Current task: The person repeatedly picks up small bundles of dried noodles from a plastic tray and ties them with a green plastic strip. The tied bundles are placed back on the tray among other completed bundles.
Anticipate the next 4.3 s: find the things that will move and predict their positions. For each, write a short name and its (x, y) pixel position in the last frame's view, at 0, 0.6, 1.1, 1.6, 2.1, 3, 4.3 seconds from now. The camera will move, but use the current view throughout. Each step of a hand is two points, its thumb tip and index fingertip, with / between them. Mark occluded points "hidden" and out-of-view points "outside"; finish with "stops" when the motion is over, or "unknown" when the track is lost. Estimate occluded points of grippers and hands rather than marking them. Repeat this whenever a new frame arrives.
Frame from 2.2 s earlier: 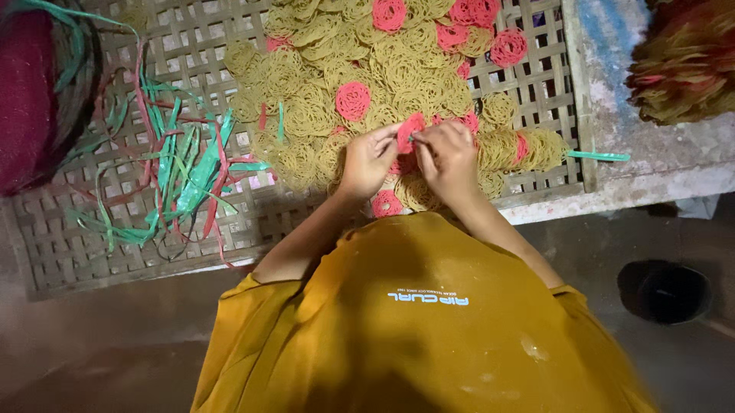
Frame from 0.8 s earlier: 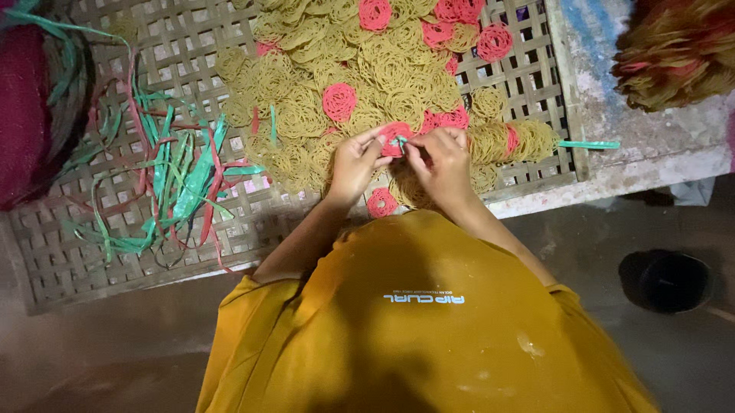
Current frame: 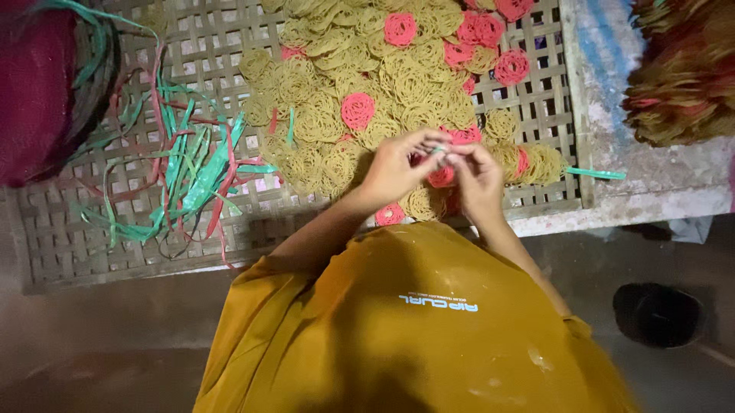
yellow dried noodle round: hidden hidden (416, 133) (422, 147) (425, 156) (436, 163) hidden
yellow dried noodle round: hidden hidden hidden hidden hidden (350, 63) (431, 157)
left hand: (442, 154)/(450, 140) (420, 114)/(421, 100) (412, 138)/(421, 133) (412, 152)/(422, 137) (401, 139)/(411, 137) (350, 69)/(347, 65) (430, 129)/(433, 125)
right hand: (450, 155)/(450, 145) (467, 144)/(468, 136) (429, 139)/(434, 136) (434, 146)/(439, 124) (441, 152)/(441, 145) (446, 140)/(443, 133) (434, 140)/(441, 124)

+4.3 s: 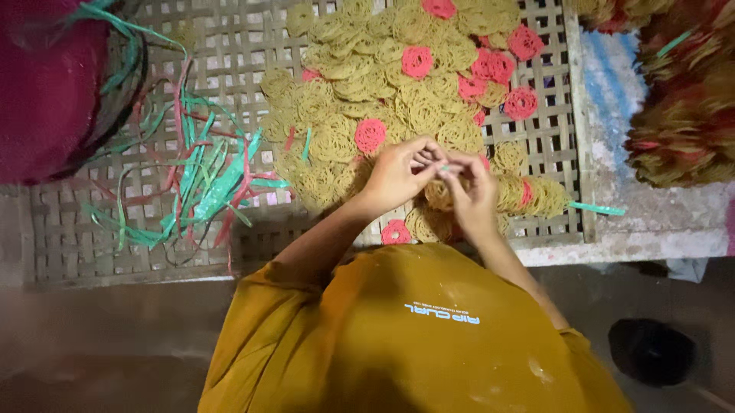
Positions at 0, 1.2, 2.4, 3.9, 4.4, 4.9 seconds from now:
yellow dried noodle round: hidden (427, 161) (445, 173) (443, 174) hidden hidden
yellow dried noodle round: hidden hidden hidden hidden (428, 130) (432, 156)
left hand: (440, 165)/(442, 161) (412, 155)/(425, 143) (406, 15)/(413, 8) (438, 67)/(433, 63) (409, 131)/(412, 122) (420, 163)/(431, 155)
right hand: (442, 174)/(450, 159) (431, 152)/(438, 151) (453, 152)/(452, 146) (462, 161)/(456, 159) (445, 145)/(448, 145) (437, 164)/(446, 160)

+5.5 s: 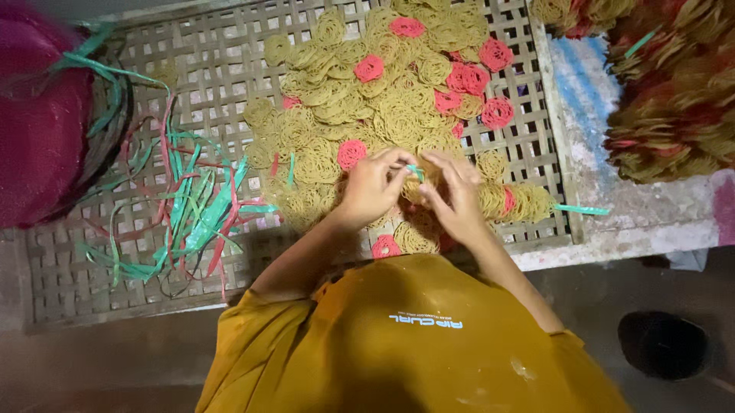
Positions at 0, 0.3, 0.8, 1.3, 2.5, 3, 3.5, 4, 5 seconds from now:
green plastic strip strung with noodle rounds: (490, 201) (495, 198) (491, 196) (483, 205) (490, 191) (493, 192) (484, 200) (483, 203) (495, 187)
yellow dried noodle round: hidden hidden (380, 107) (391, 164) (427, 180) (423, 187) hidden hidden hidden
yellow dried noodle round: hidden hidden hidden hidden hidden hidden (390, 161) (409, 166) (429, 175)
left hand: (408, 168)/(415, 161) (404, 94)/(407, 80) (361, 102)/(364, 94) (385, 159)/(395, 150) (420, 172)/(416, 165) (358, 84)/(361, 71) (389, 155)/(393, 140) (401, 170)/(408, 160) (416, 157)/(414, 148)
right hand: (436, 183)/(429, 166) (439, 172)/(437, 167) (427, 166)/(423, 160) (408, 169)/(412, 168) (438, 178)/(427, 163) (435, 168)/(431, 165) (407, 162)/(410, 159) (411, 172)/(418, 161) (435, 175)/(432, 168)

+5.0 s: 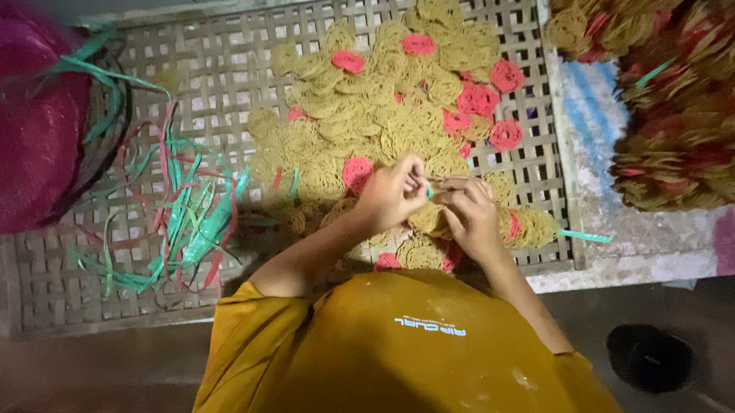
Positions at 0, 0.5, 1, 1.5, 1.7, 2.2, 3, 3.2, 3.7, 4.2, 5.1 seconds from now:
green plastic strip strung with noodle rounds: (502, 224) (504, 228) (500, 229) (492, 238) (493, 242) (491, 244) (492, 241) (493, 242) (495, 237) (505, 234) (484, 243)
yellow dried noodle round: hidden hidden (383, 113) (404, 182) (406, 192) (409, 197) (417, 211) (414, 227) (423, 227) (431, 220) hidden
pink dried noodle round: hidden hidden hidden hidden hidden hidden hidden hidden hidden (490, 108) (401, 201)
left hand: (422, 188)/(420, 179) (411, 148)/(425, 124) (367, 120)/(369, 106) (389, 182)/(395, 169) (401, 195)/(407, 178) (404, 204)/(412, 187) (410, 208)/(417, 200) (407, 217)/(410, 209) (428, 190)/(432, 184) (480, 104)/(510, 96) (394, 217)/(396, 193)
right hand: (440, 206)/(438, 199) (448, 196)/(445, 192) (436, 195)/(435, 191) (424, 194)/(427, 193) (427, 198)/(429, 199) (426, 203)/(427, 205) (423, 213)/(422, 201) (427, 217)/(424, 208) (436, 205)/(430, 201) (449, 212)/(440, 204) (411, 208)/(416, 208)

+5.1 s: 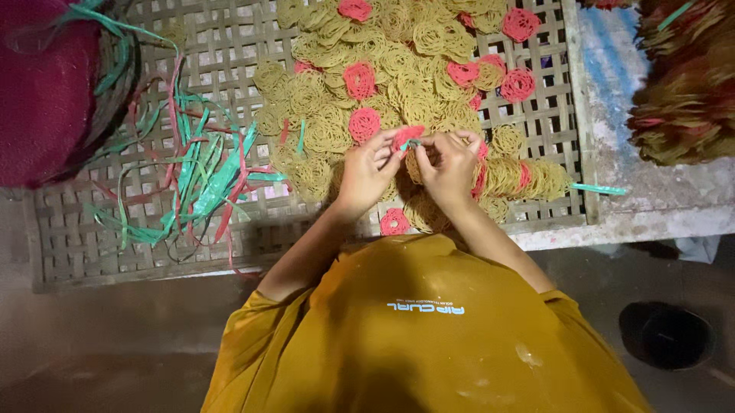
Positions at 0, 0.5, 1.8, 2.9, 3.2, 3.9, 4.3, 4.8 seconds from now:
green plastic strip strung with noodle rounds: (494, 178) (496, 178) (495, 171) (508, 193) (501, 196) (492, 195) (551, 174) (495, 188)
pink dried noodle round: (408, 139) (417, 152) (423, 156) hidden hidden hidden hidden hidden
pink dried noodle round: (359, 80) (359, 80) (386, 93) (427, 175) (423, 199) (443, 186) (574, 152) (426, 188)
left hand: (400, 156)/(403, 131) (407, 159)/(416, 145) (370, 97)/(376, 83) (397, 164)/(403, 163) (415, 175)/(422, 172) (436, 169)/(451, 169) (590, 109)/(614, 114) (397, 162)/(405, 158)
right hand: (418, 146)/(423, 144) (424, 155)/(429, 136) (426, 141)/(426, 137) (448, 175)/(438, 167) (427, 184)/(428, 177) (586, 209)/(590, 190) (601, 192)/(600, 188) (623, 173)/(626, 166)

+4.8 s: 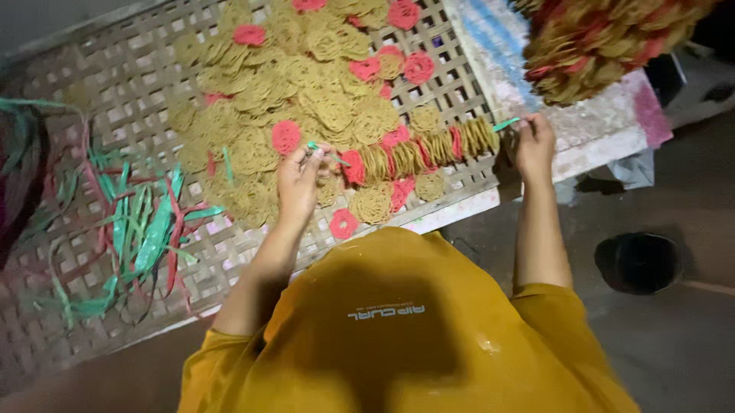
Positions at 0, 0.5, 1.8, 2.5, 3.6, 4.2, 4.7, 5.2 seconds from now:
green plastic strip strung with noodle rounds: (419, 153) (406, 147) (393, 137) (400, 141) (402, 149) (403, 149) (400, 149) (404, 143)
yellow dried noodle round: hidden hidden (170, 100) (313, 167) (315, 169) (320, 170) (336, 169) (343, 171)
left hand: (321, 151)/(328, 147) (318, 172)/(319, 173) (165, 91)/(125, 78) (301, 155)/(306, 144) (308, 169)/(309, 167) (315, 176)/(318, 165) (322, 168)/(323, 161) (307, 169)/(303, 152)
right hand: (524, 110)/(525, 103) (317, 174)/(316, 161) (321, 156)/(322, 158) (323, 158)/(322, 154) (328, 169)/(328, 165) (327, 171)/(327, 165) (347, 162)/(333, 150) (342, 155)/(339, 152)

